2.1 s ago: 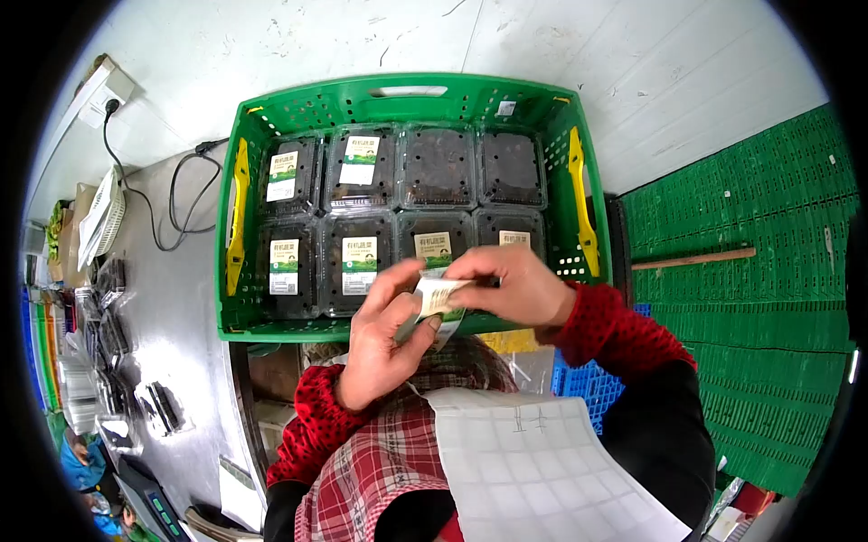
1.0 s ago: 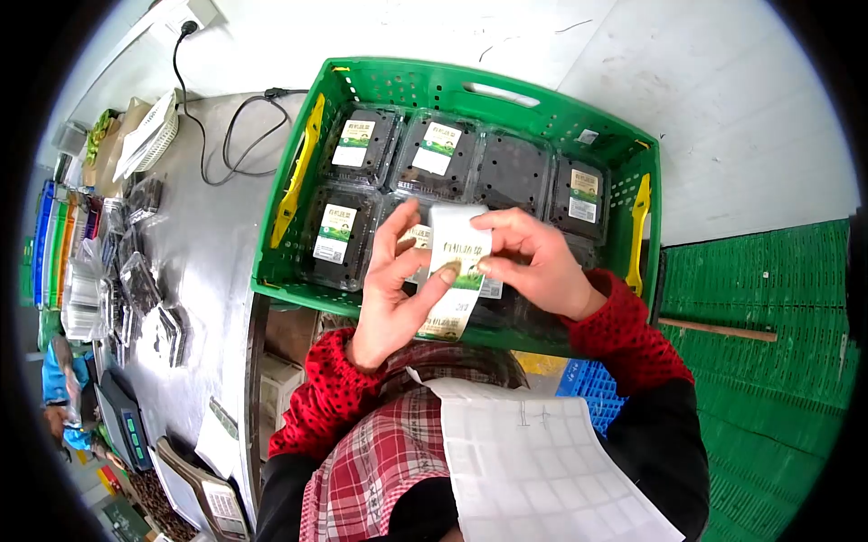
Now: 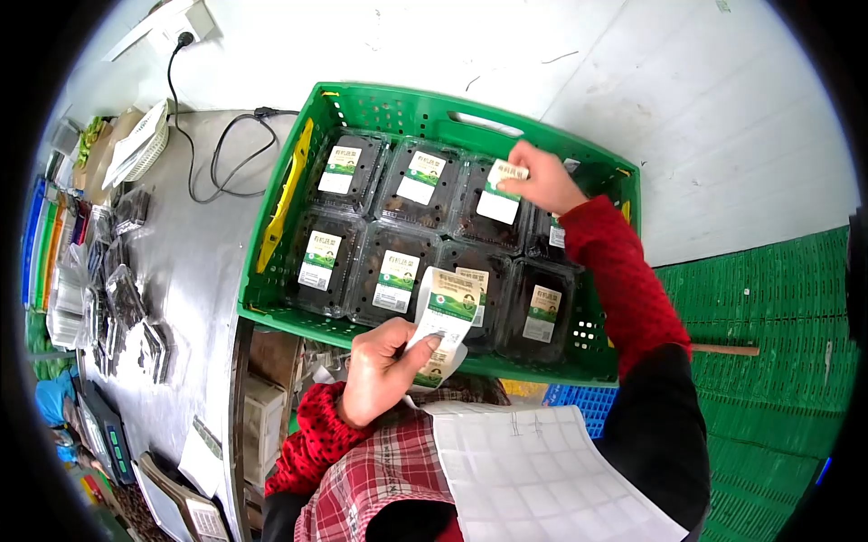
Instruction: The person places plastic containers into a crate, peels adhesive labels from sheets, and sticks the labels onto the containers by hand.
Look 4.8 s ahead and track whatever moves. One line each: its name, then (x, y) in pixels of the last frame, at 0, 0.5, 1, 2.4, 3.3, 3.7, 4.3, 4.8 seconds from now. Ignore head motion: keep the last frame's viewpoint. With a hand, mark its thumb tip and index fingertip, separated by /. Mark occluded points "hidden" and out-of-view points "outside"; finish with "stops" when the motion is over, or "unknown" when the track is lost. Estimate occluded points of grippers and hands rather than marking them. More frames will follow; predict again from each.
strip of product labels: (445, 322) (361, 336) (266, 370) hidden hidden hidden hidden hidden
sheet of small green stickers: (532, 474) (532, 474) (532, 474) (302, 307) (307, 314) (314, 323) (317, 327) (333, 331)
left hand: (432, 341)/(424, 343) (351, 342)/(342, 328) (234, 360)/(252, 368) (180, 334)/(187, 324) (214, 331)/(221, 319) (225, 326)/(228, 315) (258, 312)/(255, 305) (293, 287)/(294, 298)
right hand: (502, 184)/(513, 168) (367, 316)/(363, 296) (223, 366)/(220, 356) (269, 269)/(260, 248) (329, 330)/(327, 316) (334, 334)/(355, 331) (304, 320)/(309, 310) (360, 324)/(364, 316)

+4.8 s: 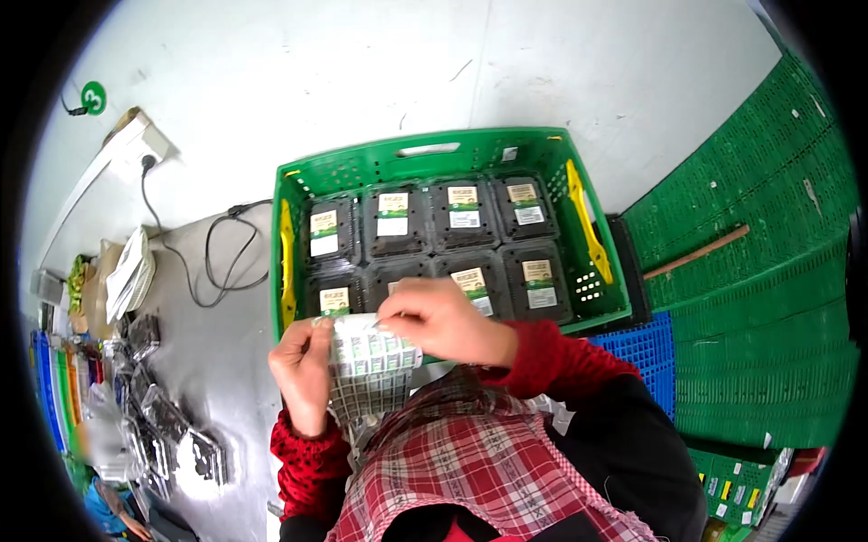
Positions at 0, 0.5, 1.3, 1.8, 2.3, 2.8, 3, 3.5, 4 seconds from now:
sheet of small green stickers: (369, 359) (361, 364) (307, 393) (266, 392) (260, 386) (311, 389) (324, 381) (306, 385) (290, 406)
left hand: (324, 324)/(328, 334) (313, 350)/(317, 355) (277, 387)/(282, 393) (260, 398)/(254, 389) (273, 385)/(260, 373) (302, 386)/(293, 380) (311, 376)/(301, 369) (293, 382)/(288, 378) (274, 391)/(278, 394)
right hand: (388, 326)/(389, 319) (529, 201)/(545, 202) (395, 203)/(404, 188) (321, 228)/(325, 206) (262, 376)/(253, 369) (537, 274)/(540, 280) (542, 272)/(548, 279) (469, 289)/(477, 274) (327, 389)/(338, 387)

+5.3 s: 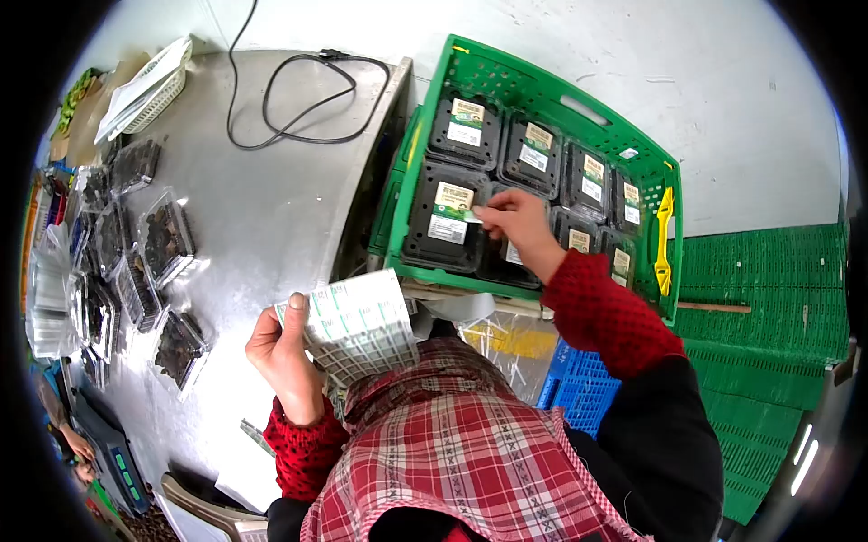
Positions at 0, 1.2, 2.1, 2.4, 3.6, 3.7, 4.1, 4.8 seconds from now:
sheet of small green stickers: (355, 328) (284, 287) stops
clear container of dark mushrooms: (180, 350) (180, 350) (179, 367) (193, 369) (227, 255) (380, 159) (575, 161) (563, 136)
clear container of dark mushrooms: (137, 291) (129, 307) (120, 371) (137, 369) (174, 290) (316, 153) (595, 123) (481, 112)
clear container of dark mushrooms: (167, 237) (167, 237) (152, 277) (141, 303) (276, 204) (454, 153) (598, 181) hidden
clear container of dark mushrooms: hidden (99, 257) (99, 257) (103, 250) (329, 144) (571, 124) (645, 162) (625, 171)
left hand: (298, 299)/(306, 309) (131, 310)/(129, 313) (165, 378)/(152, 391) (171, 388)/(177, 402) (166, 350)/(167, 335) (294, 225)/(288, 173) (556, 127)/(531, 125) (518, 197)/(516, 159)
right hand: (477, 209)/(486, 207) (130, 297)/(126, 257) (146, 268)/(156, 241) (113, 246)/(128, 232) (365, 230)/(355, 142) (568, 177)/(552, 121) (651, 171)/(640, 164) (601, 154)/(618, 129)

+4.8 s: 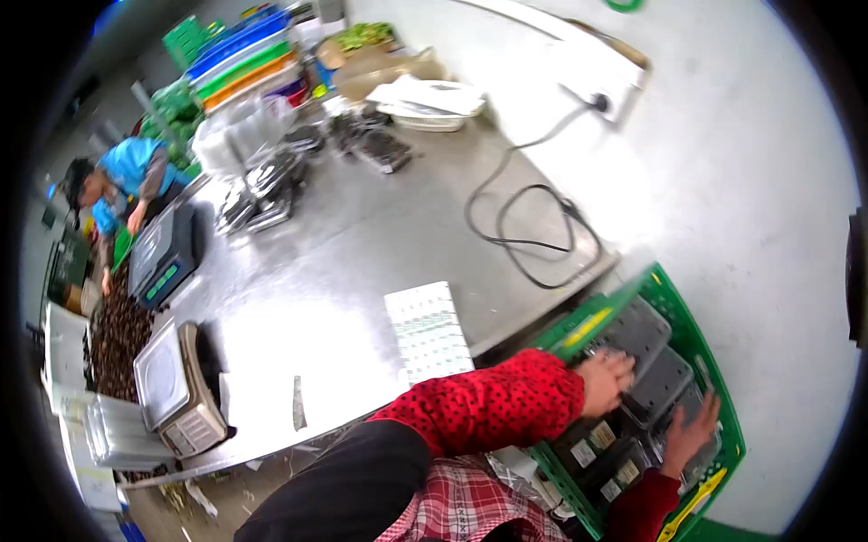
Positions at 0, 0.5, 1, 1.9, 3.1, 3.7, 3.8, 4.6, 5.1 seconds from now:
clear container of dark mushrooms: (689, 427) hidden hidden hidden hidden (696, 445) stops
clear container of dark mushrooms: (274, 179) (274, 179) (276, 198) (259, 243) (298, 275) (507, 354) (598, 421) (634, 466) (634, 466)
clear container of dark mushrooms: (381, 149) (381, 149) (368, 159) (301, 251) (314, 283) (553, 401) (625, 460) (639, 503) (649, 494)
clear container of dark mushrooms: hidden (220, 207) (220, 207) (240, 194) (251, 297) (402, 297) (531, 354) (570, 379) (565, 376)
clear container of dark mushrooms: (240, 207) (240, 207) (240, 207) (240, 207) (250, 291) (446, 322) (570, 390) (601, 434) (601, 434)
left hand: (610, 404)/(628, 377) (292, 206)/(273, 182) (264, 219)/(257, 202) (221, 197)/(220, 195) (231, 301)/(236, 292) (367, 322)/(374, 306) (512, 366)/(514, 362) (573, 378)/(569, 351) (425, 405)/(420, 403)
right hand: (685, 406)/(709, 392) (660, 294)/(673, 287) (354, 179)/(358, 152) (287, 230)/(297, 216) (310, 262)/(312, 262) (593, 402)/(580, 376) (664, 458)/(656, 445) (669, 499)/(665, 498) (678, 479)/(685, 475)

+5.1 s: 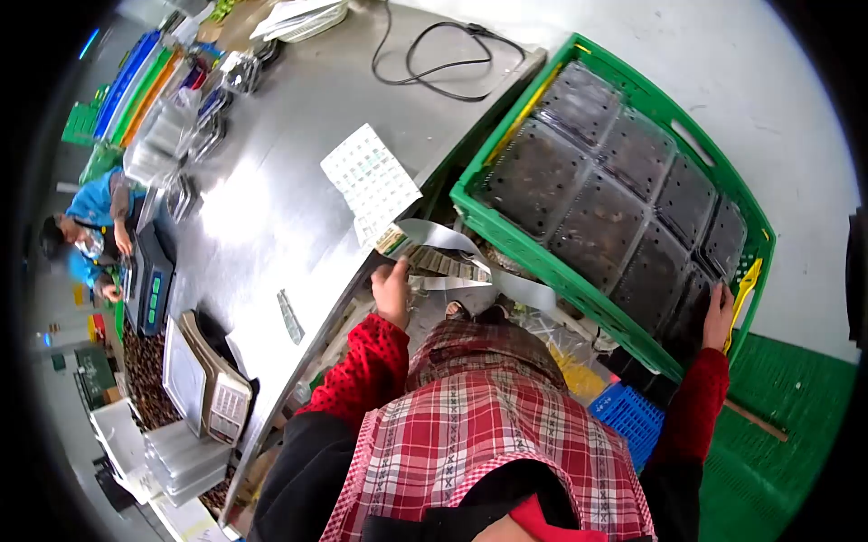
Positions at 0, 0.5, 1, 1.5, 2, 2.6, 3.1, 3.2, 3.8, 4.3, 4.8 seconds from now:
strip of product labels: (401, 247) (463, 291) (512, 315) (512, 261) (517, 229) (586, 221) (597, 221) (598, 225) (567, 281) (621, 290) (665, 273)
green and cream product label: hidden (466, 304) (564, 155) (541, 165) stops
green and cream product label: hidden hidden (502, 298) (515, 243) (583, 92) stops
green and cream product label: hidden hidden hidden hidden (510, 209) (561, 225) (636, 140) stops
green and cream product label: hidden hidden hidden hidden hidden hidden (605, 204) (607, 212) (601, 229) (609, 221) (609, 221)
green and cream product label: hidden hidden hidden hidden hidden hidden hidden hidden (558, 272) (591, 287) (628, 272)
left hand: (401, 260)/(400, 263) (455, 316)/(455, 315) (509, 331)/(511, 317) (520, 253)/(523, 236) (519, 236)/(521, 227) (592, 228)/(594, 212) (586, 239)/(586, 228) (587, 248)/(589, 231) (556, 300)/(559, 290) (622, 292)/(621, 280) (669, 270)/(657, 266)
right hand: (719, 286)/(724, 283) (479, 295)/(479, 246) (567, 143)/(571, 142) (536, 233)/(535, 221) (583, 85)/(599, 74) (613, 201)/(613, 182) (632, 168)/(633, 143) (622, 208)/(615, 190) (605, 235)/(621, 209) (648, 274)/(651, 265) (697, 251)/(695, 248)

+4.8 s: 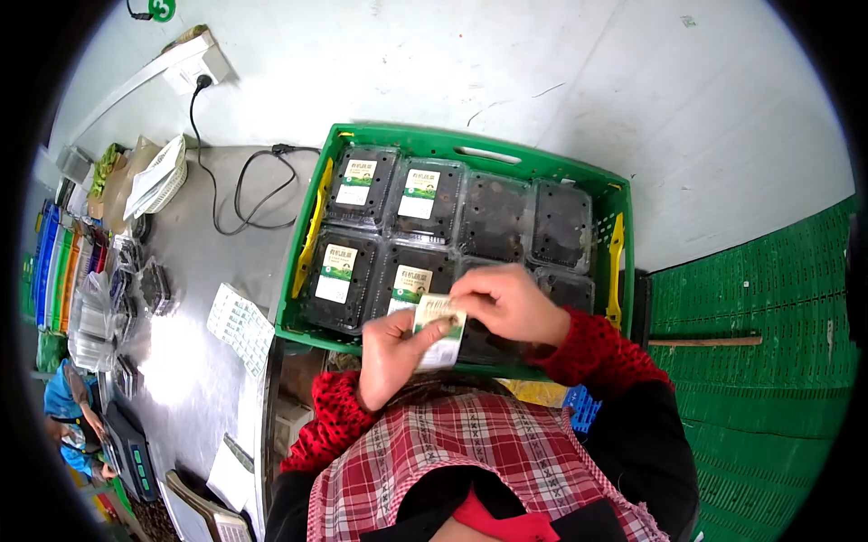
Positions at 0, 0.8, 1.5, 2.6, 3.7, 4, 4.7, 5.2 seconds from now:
strip of product labels: (438, 332) (451, 334) (455, 357) (504, 358) (297, 410) (279, 419) hidden hidden
sheet of small green stickers: (241, 328) (241, 328) (241, 328) (241, 328) (241, 328) (241, 328) (209, 302) (318, 322)
green and cream product label: (438, 329) (497, 208) stops
green and cream product label: hidden (451, 310) (498, 303) stops
green and cream product label: hidden hidden (457, 339) (571, 315) stops
green and cream product label: hidden hidden hidden (491, 340) (565, 218) stops
left hand: (445, 324)/(439, 324) (455, 326)/(452, 315) (440, 375)/(443, 361) (508, 359)/(507, 350) (281, 398)/(287, 396) (263, 418)/(275, 417) (195, 298)/(199, 295) (288, 330)/(284, 321)
right hand: (460, 296)/(460, 293) (464, 315)/(462, 300) (477, 348)/(474, 330) (522, 358)/(521, 345) (281, 387)/(269, 383) (271, 360)/(250, 348) (251, 334)/(232, 304) (328, 334)/(330, 309)

